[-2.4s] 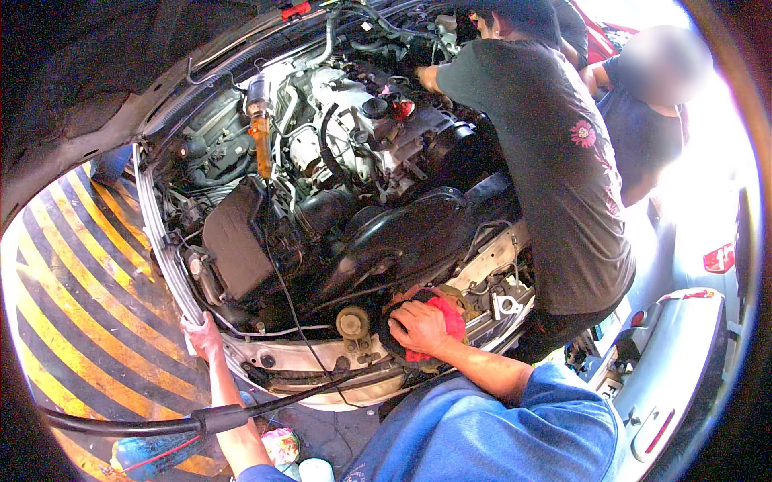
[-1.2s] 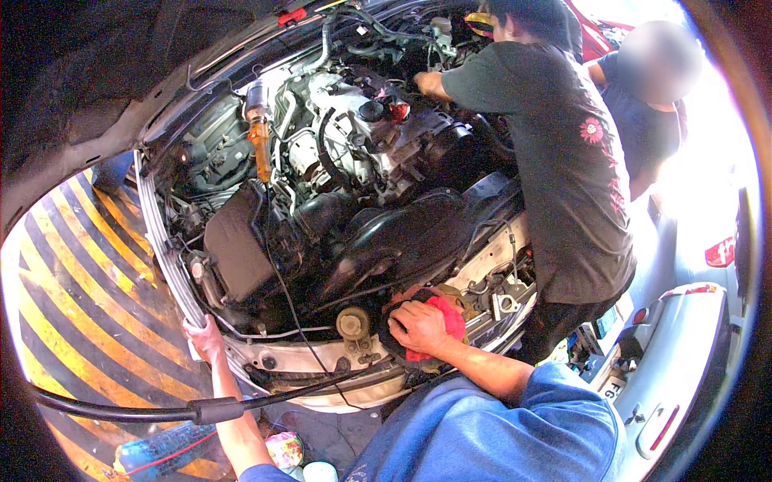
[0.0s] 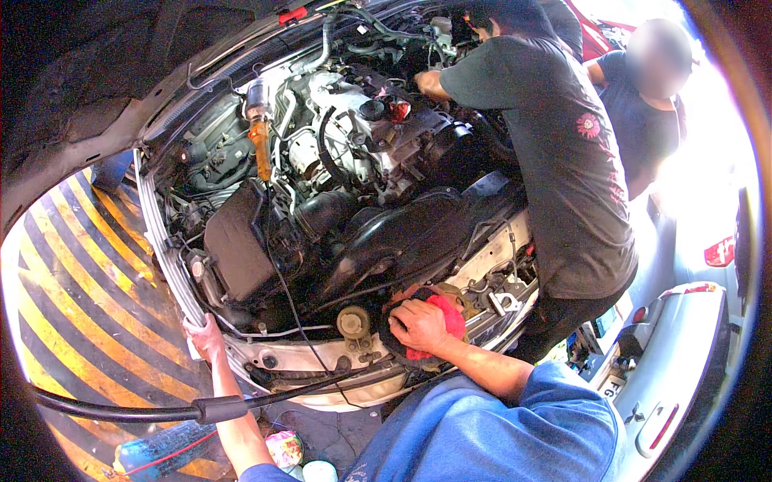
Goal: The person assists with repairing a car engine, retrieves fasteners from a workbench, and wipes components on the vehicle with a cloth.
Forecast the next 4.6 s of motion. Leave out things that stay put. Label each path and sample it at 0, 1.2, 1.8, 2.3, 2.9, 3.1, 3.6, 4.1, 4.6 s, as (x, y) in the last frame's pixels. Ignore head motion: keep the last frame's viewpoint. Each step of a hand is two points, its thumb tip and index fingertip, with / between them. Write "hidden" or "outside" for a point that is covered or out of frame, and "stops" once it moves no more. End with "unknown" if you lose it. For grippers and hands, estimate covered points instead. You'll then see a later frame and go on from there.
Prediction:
right hand: (393, 319)/(398, 315) (393, 320)/(398, 316) (392, 320)/(398, 316) (391, 319)/(398, 316) (388, 360)/(386, 346) (393, 376)/(388, 361) (430, 362)/(432, 351) (432, 355)/(435, 346) (432, 351)/(434, 341)

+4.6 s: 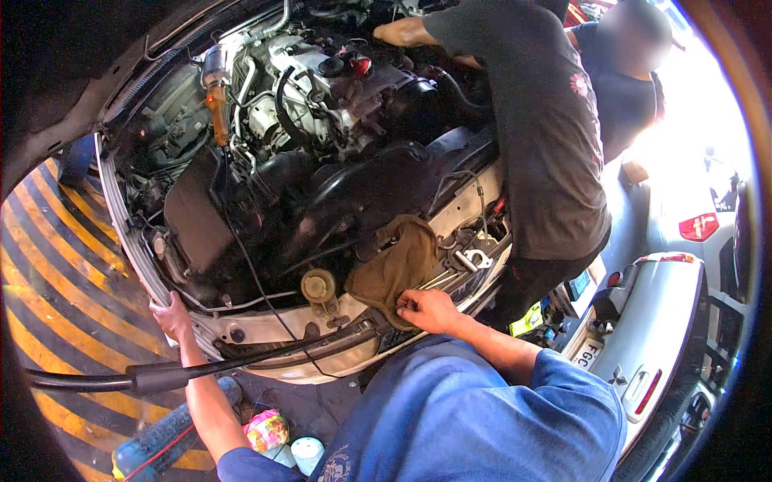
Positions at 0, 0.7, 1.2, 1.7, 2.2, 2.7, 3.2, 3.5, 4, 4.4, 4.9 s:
right hand: (403, 312)/(404, 303) (395, 307)/(397, 296) (365, 272)/(370, 269) stops

